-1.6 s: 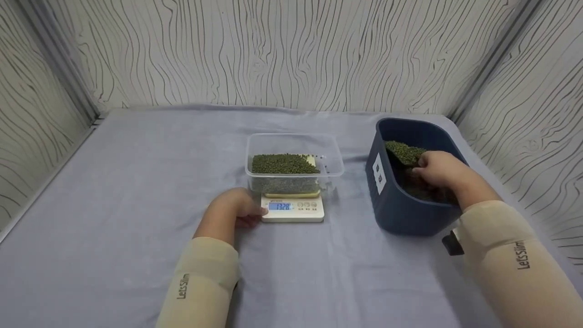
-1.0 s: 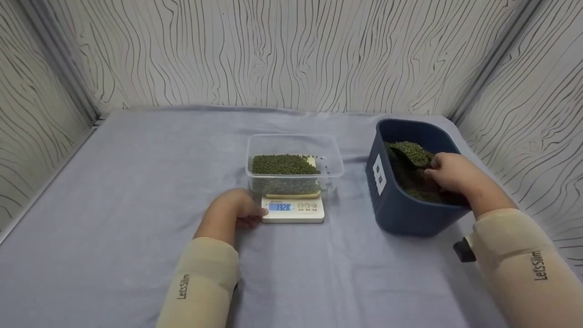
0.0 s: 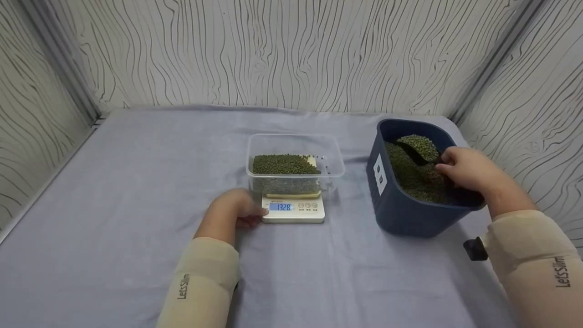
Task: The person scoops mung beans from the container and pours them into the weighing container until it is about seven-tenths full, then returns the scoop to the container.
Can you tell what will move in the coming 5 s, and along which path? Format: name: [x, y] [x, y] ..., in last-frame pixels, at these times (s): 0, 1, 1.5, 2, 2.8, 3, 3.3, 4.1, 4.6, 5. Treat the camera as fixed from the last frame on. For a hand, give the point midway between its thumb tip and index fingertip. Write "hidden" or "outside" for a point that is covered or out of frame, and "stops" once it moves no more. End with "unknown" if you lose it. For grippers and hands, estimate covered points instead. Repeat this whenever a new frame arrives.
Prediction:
black plastic scoop: [423, 154] [413, 140] [390, 136] [359, 138] [331, 156] [330, 157] [330, 159] [338, 158] [344, 154] [342, 153]
right hand: [445, 175] [436, 159] [415, 154] [383, 155] [358, 172] [356, 173] [357, 173] [368, 165] stops

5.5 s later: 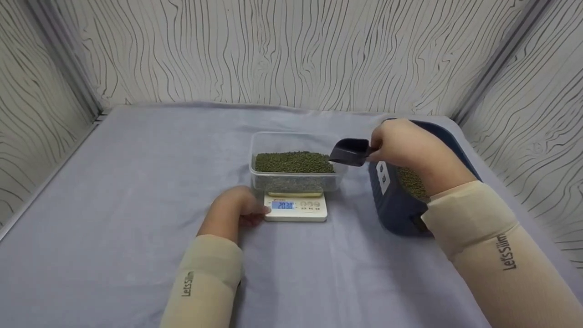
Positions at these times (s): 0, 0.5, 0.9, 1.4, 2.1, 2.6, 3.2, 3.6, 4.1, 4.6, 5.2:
black plastic scoop: [353, 152] [387, 149] [421, 149] [442, 186] [426, 187] [416, 187] [413, 186] [412, 183] [412, 178] [413, 172] [414, 166]
right hand: [380, 166] [417, 161] [453, 163] [473, 191] unknown

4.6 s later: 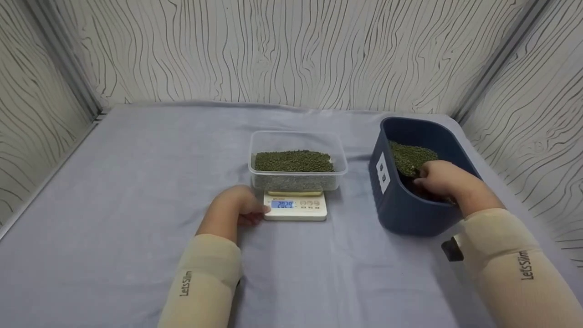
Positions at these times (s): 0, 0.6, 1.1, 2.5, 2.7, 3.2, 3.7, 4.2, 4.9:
black plastic scoop: [413, 170] [414, 164] [416, 161] [425, 153] [426, 152] [428, 149] [415, 139] [382, 135] [335, 150]
right hand: [426, 190] [429, 187] [434, 182] [448, 175] [449, 175] [452, 172] [440, 161] [408, 156] [361, 167]

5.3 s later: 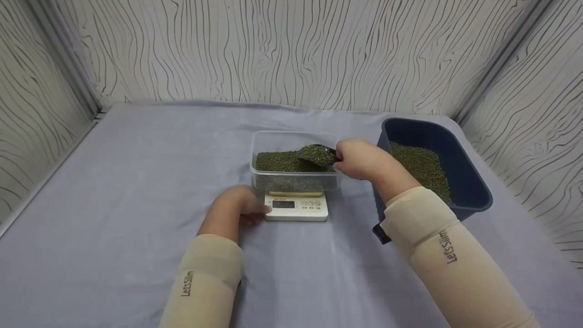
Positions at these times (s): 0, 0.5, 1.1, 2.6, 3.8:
black plastic scoop: [320, 158] [313, 160] [306, 155] [310, 142] [415, 147]
right hand: [347, 173] [338, 171] [329, 166] [338, 153] [442, 164]

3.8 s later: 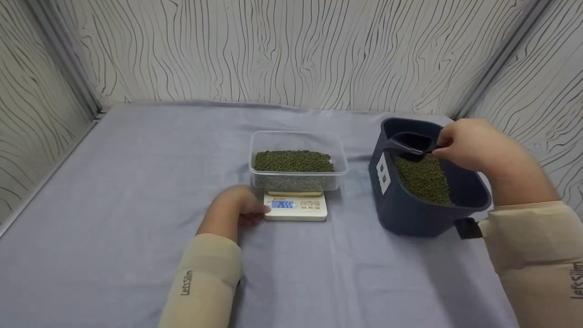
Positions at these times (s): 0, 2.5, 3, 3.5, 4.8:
black plastic scoop: [414, 147] hidden hidden hidden [418, 186]

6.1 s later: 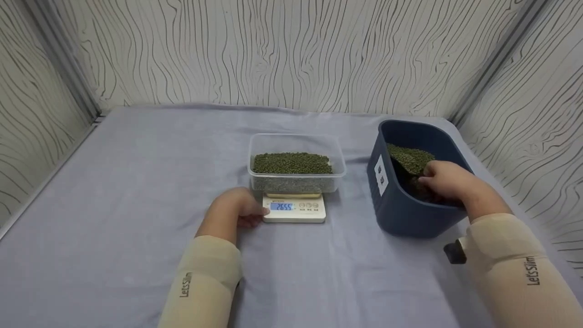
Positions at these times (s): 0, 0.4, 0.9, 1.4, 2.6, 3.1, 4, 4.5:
black plastic scoop: [413, 167] [417, 165] [420, 165] [420, 164] [421, 153] [401, 143] [341, 149] [329, 155]
right hand: [429, 189] [435, 186] [441, 186] [442, 184] [446, 174] [425, 162] [367, 167] [352, 172]

